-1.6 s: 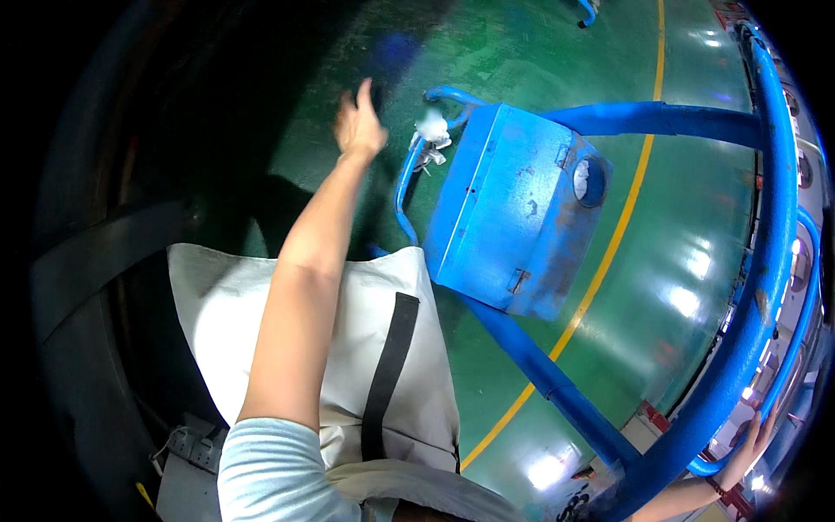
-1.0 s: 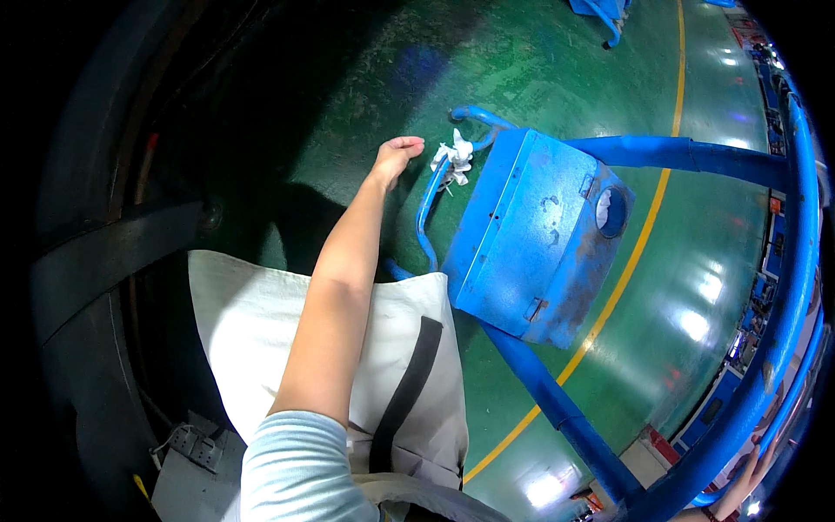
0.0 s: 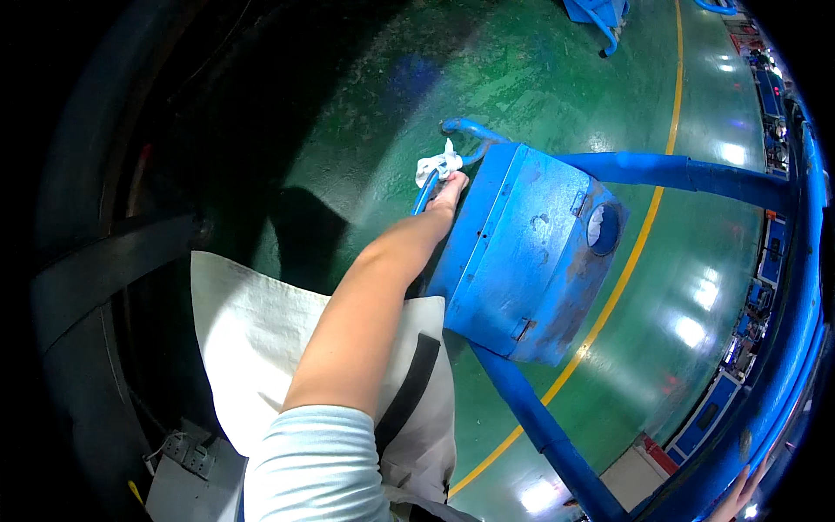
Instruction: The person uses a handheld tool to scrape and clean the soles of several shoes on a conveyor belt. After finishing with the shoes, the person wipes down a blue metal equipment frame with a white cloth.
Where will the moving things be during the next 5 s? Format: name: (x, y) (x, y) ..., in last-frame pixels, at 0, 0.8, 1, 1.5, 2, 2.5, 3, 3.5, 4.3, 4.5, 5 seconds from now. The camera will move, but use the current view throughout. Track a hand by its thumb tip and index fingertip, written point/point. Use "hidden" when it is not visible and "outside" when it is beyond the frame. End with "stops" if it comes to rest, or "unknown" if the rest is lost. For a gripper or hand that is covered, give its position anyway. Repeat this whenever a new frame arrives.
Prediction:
white cloth: (440, 164) (452, 170) (521, 210) (536, 247) (527, 319) (521, 313) (522, 309) (531, 313) (544, 318) (546, 312) (551, 297)
left hand: (432, 187)/(442, 178) (451, 213)/(453, 207) (517, 204)/(524, 187) (536, 257)/(553, 251) (539, 356)/(539, 351) (537, 350)/(541, 347) (530, 352)/(531, 346) (591, 300)/(583, 292) (541, 355)/(544, 347) (579, 307)/(581, 301) (563, 330)/(562, 326)

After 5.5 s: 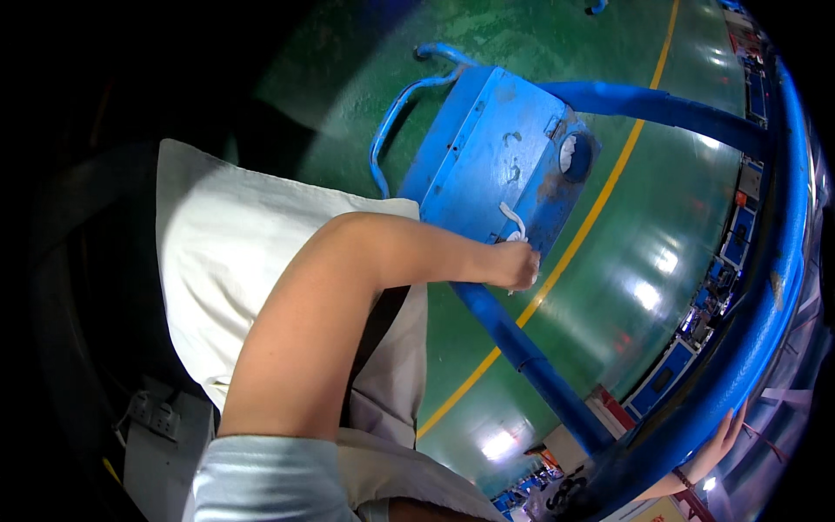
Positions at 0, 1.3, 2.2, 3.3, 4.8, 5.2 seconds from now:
white cloth: (518, 235) (539, 168) (513, 203) (520, 204) (530, 225) (535, 206)
left hand: (516, 275)/(519, 271) (557, 207)/(555, 205) (521, 261)/(519, 252) (529, 263)/(526, 259) (531, 267)/(531, 261) (528, 246)/(527, 242)

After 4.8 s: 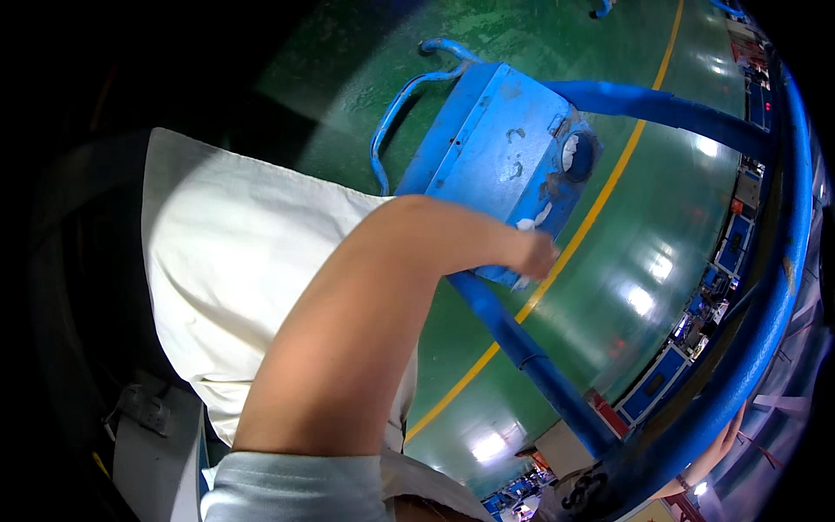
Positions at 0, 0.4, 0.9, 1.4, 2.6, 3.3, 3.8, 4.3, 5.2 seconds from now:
white cloth: (530, 224) (535, 205) (517, 184) hidden (584, 222) (554, 264) (538, 297) hidden hidden
left hand: (530, 267)/(530, 261) (527, 246)/(527, 242) (536, 227)/(543, 220) (96, 430)/(108, 429) unknown
right hand: (735, 417)/(741, 403) (731, 411)/(741, 400) (704, 403)/(723, 391) (709, 394)/(729, 372) (592, 201)/(585, 188) (560, 253)/(551, 247) (545, 280)/(538, 274) (561, 246)/(551, 237) (568, 270)/(561, 262)

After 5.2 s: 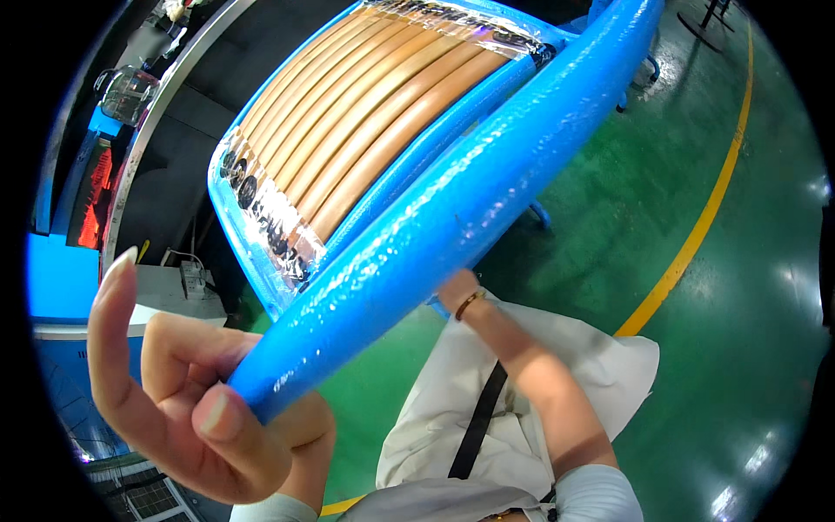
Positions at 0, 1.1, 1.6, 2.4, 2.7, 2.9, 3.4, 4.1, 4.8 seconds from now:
left hand: (200, 410)/(98, 251) (122, 426)/(61, 273) (157, 485)/(72, 273) (172, 502)/(74, 288) (164, 497)/(77, 286) (151, 451)/(73, 280) (151, 485)/(80, 301) outside/(101, 323) (188, 501)/(116, 330)
right hand: (439, 281)/(437, 275) (532, 185)/(531, 177) (533, 184)/(536, 175) (536, 197)/(535, 180) (531, 195)/(530, 182) (522, 211)/(517, 208) (510, 172)/(508, 171) (482, 172)/(480, 169) (495, 190)/(492, 188)

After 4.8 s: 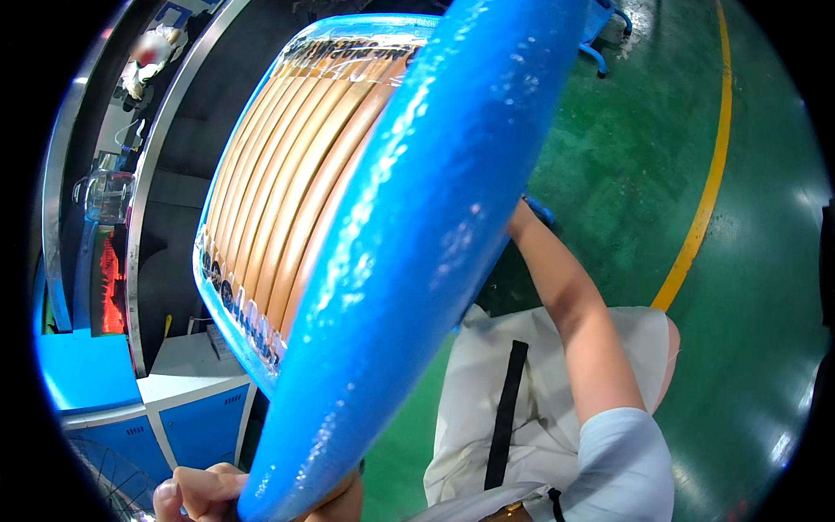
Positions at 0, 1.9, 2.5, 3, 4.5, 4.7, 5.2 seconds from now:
white cloth: hidden hidden (456, 247) (451, 244) (468, 253) (502, 198) hidden
left hand: outside/(174, 485) outside/(159, 482) outside/(130, 448) (187, 519)/(121, 433) (170, 507)/(107, 423) (166, 503)/(102, 419) (180, 521)/(115, 439)
right hand: (483, 199)/(480, 197) (435, 240)/(434, 238) (419, 251)/(418, 250) (457, 258)/(445, 246) (475, 243)/(465, 234) (518, 195)/(509, 185) (536, 205)/(529, 190)

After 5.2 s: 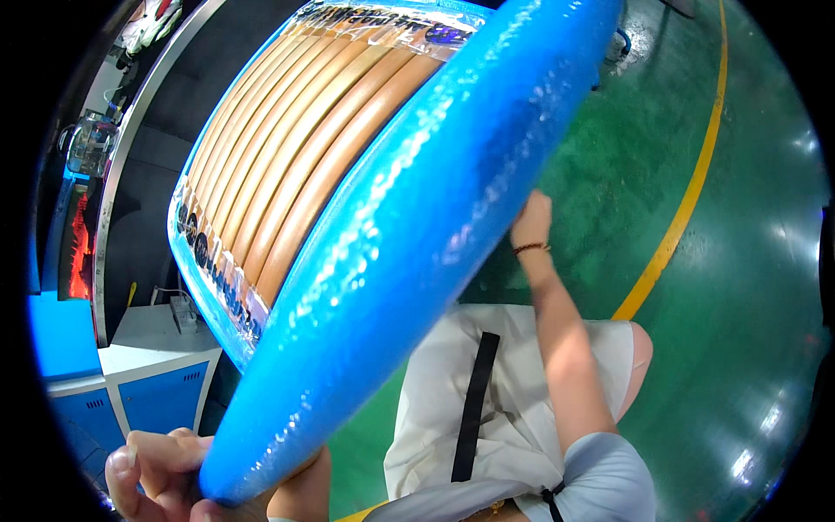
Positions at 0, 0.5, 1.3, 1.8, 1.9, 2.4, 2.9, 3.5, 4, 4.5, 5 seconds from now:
white cloth: hidden hidden hidden hidden (498, 172) (475, 154) (449, 137) (401, 190) (402, 196) (404, 201) (406, 206)
left hand: outside/(95, 436) outside/(155, 483) outside/(144, 486) outside/(153, 482) outside/(145, 486) outside/(146, 476) outside/(137, 469) outside/(141, 456) (163, 468)/(93, 348) (207, 451)/(97, 309) (207, 453)/(107, 316)
right hand: (522, 206)/(517, 191) (575, 159)/(577, 142) (505, 184)/(497, 176) (507, 186)/(499, 184) (505, 190)/(497, 188) (506, 192)/(501, 190) (450, 142)/(448, 132) (411, 203)/(410, 201) (388, 232)/(385, 230) (434, 193)/(430, 191) (417, 205)/(415, 203)

